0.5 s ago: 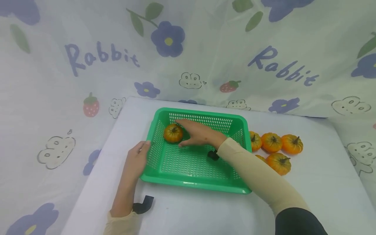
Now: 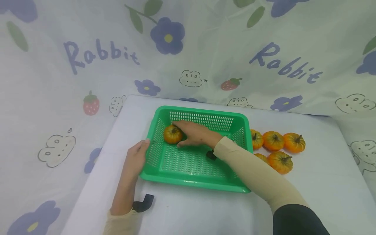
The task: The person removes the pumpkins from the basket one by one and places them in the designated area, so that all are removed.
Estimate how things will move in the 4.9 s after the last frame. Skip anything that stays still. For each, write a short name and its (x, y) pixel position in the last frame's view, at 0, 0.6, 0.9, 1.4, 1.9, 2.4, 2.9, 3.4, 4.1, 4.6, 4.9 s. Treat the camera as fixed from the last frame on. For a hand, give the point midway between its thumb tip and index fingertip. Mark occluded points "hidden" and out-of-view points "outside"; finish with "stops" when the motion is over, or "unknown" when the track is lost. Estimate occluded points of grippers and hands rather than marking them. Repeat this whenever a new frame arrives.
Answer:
small orange pumpkin: (173, 134) (173, 135) (173, 136) (172, 138) (172, 138) (173, 139) (173, 138) (169, 136) (169, 139) (182, 148) (198, 155)
right hand: (170, 135) (171, 136) (171, 137) (171, 138) (170, 139) (170, 139) (169, 138) (166, 138) (167, 141) (180, 151) (195, 156)

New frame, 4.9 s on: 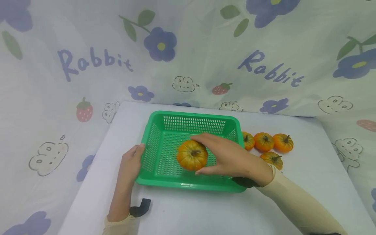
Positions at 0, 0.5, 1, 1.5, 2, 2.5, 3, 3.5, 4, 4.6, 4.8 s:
small orange pumpkin: (192, 155) (225, 155) (252, 157) (272, 158) (288, 158) (295, 159) (297, 160) (295, 162) (292, 162) stops
right hand: (189, 157) (224, 156) (251, 159) (273, 159) (290, 159) (297, 159) (301, 163) (298, 164) (295, 164) stops

